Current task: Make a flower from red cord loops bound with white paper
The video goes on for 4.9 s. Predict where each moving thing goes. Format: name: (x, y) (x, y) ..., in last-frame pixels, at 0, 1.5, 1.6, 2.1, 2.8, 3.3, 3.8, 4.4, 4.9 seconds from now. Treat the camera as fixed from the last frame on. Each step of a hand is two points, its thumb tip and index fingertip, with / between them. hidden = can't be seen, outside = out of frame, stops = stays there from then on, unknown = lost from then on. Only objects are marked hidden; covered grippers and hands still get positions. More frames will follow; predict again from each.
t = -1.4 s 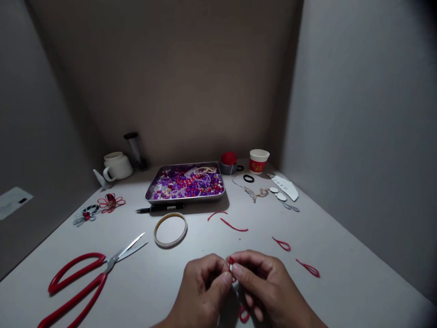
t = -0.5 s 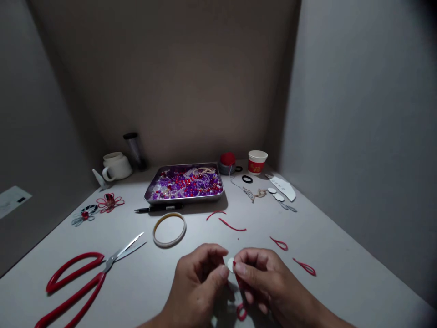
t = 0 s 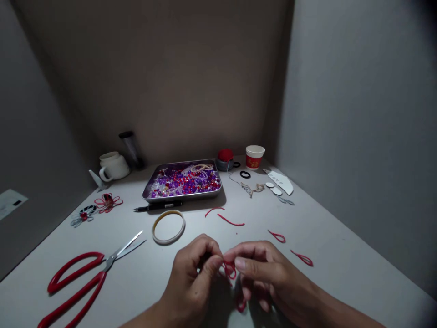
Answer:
roll of white tape: (169, 227) (196, 225) (198, 227) (190, 230) (196, 235) (197, 235) (202, 239) (174, 233) (176, 235)
red cord loop: (229, 268) (216, 247) (215, 249) (201, 274) (210, 241) (210, 242) (212, 246) (232, 249) hidden
small white paper strip: hidden hidden hidden hidden hidden hidden hidden (222, 244) (221, 324)
left hand: (222, 257)/(221, 272) (193, 241)/(191, 250) (194, 243)/(193, 251) (198, 245)/(200, 256) (203, 251)/(212, 257) (199, 250)/(208, 262) (200, 247)/(209, 258) (187, 242)/(190, 240) (223, 319)/outside
right hand: (229, 263)/(224, 266) (218, 248)/(210, 250) (217, 251)/(208, 252) (212, 273)/(203, 278) (215, 240)/(209, 246) (214, 241)/(209, 247) (213, 245)/(210, 250) (237, 248)/(230, 252) outside

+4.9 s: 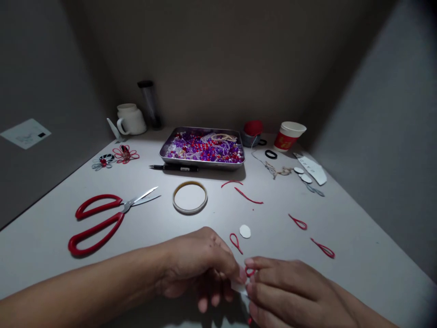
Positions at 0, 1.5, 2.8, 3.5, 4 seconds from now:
red cord loop: hidden (251, 226) (244, 240) (242, 240) (246, 236)
small white paper strip: (238, 284) (228, 218) (249, 238) (248, 240) (243, 230)
left hand: (240, 280)/(240, 288) (225, 219)/(227, 219) (236, 236)/(244, 213) (236, 236)/(243, 222) (240, 227)/(239, 239)
right hand: outside/(248, 305) (249, 227)/(244, 227) (243, 238)/(238, 250) (239, 248)/(240, 254) (246, 238)/(246, 245)

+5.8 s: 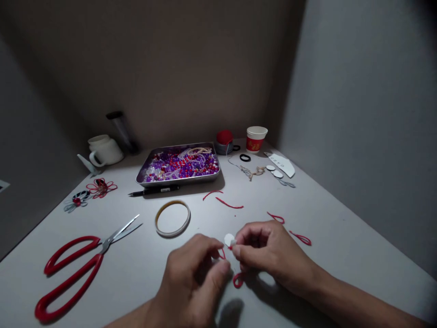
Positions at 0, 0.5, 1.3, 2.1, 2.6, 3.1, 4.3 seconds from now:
red cord loop: (231, 248) (229, 264) (223, 250) (223, 260) (230, 258) (234, 265) (227, 281)
small white paper strip: (234, 243) (229, 269) (221, 246) (224, 266) (223, 263) (227, 269) (224, 271)
left hand: (224, 265)/(230, 258) (230, 263)/(226, 274) (216, 253)/(218, 260) (217, 262)/(224, 282) (219, 269)/(225, 286) (220, 271)/(220, 284) (219, 277)/(215, 280)
right hand: (230, 249)/(236, 251) (231, 267)/(234, 269) (238, 263)/(222, 261) (231, 257)/(224, 263) (237, 247)/(234, 247) (233, 269)/(223, 242) (221, 270)/(225, 248)

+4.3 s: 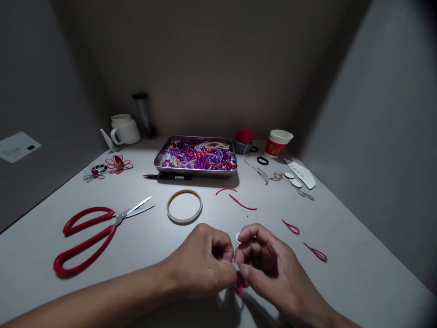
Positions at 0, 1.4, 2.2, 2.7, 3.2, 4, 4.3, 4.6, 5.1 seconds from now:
red cord loop: (239, 276) (229, 239) (232, 236) (239, 241) (241, 243) (241, 241) stops
small white paper strip: (236, 266) (236, 249) (240, 249) (237, 256) stops
left hand: (229, 270)/(225, 272) (243, 243)/(232, 257) (239, 242)/(234, 247) (234, 252)/(235, 266) (235, 255)/(239, 267) (236, 252)/(239, 267) (236, 252)/(240, 267) (231, 254)/(236, 269) (233, 251)/(237, 265)
right hand: (233, 264)/(239, 244) (238, 253)/(236, 259) (235, 243)/(242, 261) (234, 249)/(238, 265) (237, 254)/(234, 265) (243, 255)/(236, 264) (243, 254)/(237, 263) (242, 256)/(236, 265) (240, 253)/(235, 258)

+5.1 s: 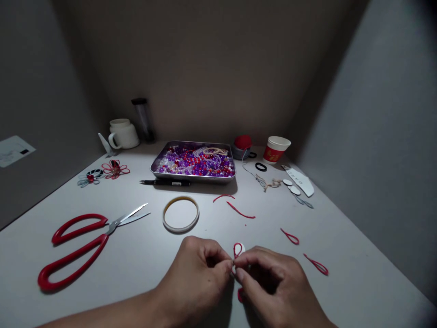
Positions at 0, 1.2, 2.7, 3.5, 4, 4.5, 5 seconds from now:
red cord loop: (237, 251) (228, 249) (232, 252) (232, 252) (234, 257) (234, 250) (232, 253)
left hand: (231, 263)/(234, 279) (232, 264)/(231, 276) (229, 268)/(230, 283) (229, 266)/(229, 271) (230, 277)/(228, 282) (233, 272)/(235, 272) (228, 265)/(226, 271)
right hand: (238, 267)/(233, 272) (232, 261)/(222, 269) (235, 267)/(231, 278) (236, 266)/(233, 272) (239, 274)/(235, 288) (233, 262)/(237, 275) (235, 265)/(239, 274)

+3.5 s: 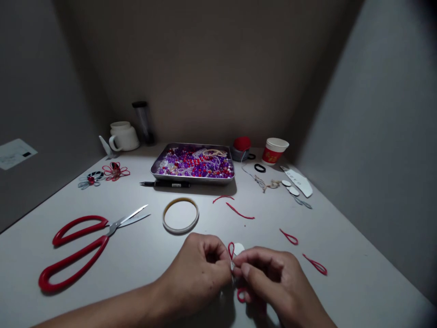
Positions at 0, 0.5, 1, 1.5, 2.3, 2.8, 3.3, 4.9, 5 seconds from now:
red cord loop: (231, 252) (233, 257) (233, 250) (232, 254) (237, 250) (225, 242) (229, 249) (238, 248) (241, 252)
small white paper strip: (233, 266) (235, 266) (237, 266) (234, 267) (239, 263) (227, 253) (233, 266) (246, 254) (245, 255)
left hand: (229, 266)/(229, 272) (230, 278)/(228, 283) (233, 273)/(235, 273) (228, 266)/(226, 272) (233, 259)/(235, 265) (219, 254)/(218, 263) (228, 262)/(229, 271) unknown
right hand: (236, 266)/(233, 273) (238, 275)/(234, 289) (232, 262)/(237, 276) (235, 265)/(239, 275) (239, 260)/(248, 272) (251, 257)/(249, 247) (245, 268)/(233, 263) (247, 252)/(249, 267) (246, 257)/(250, 272)

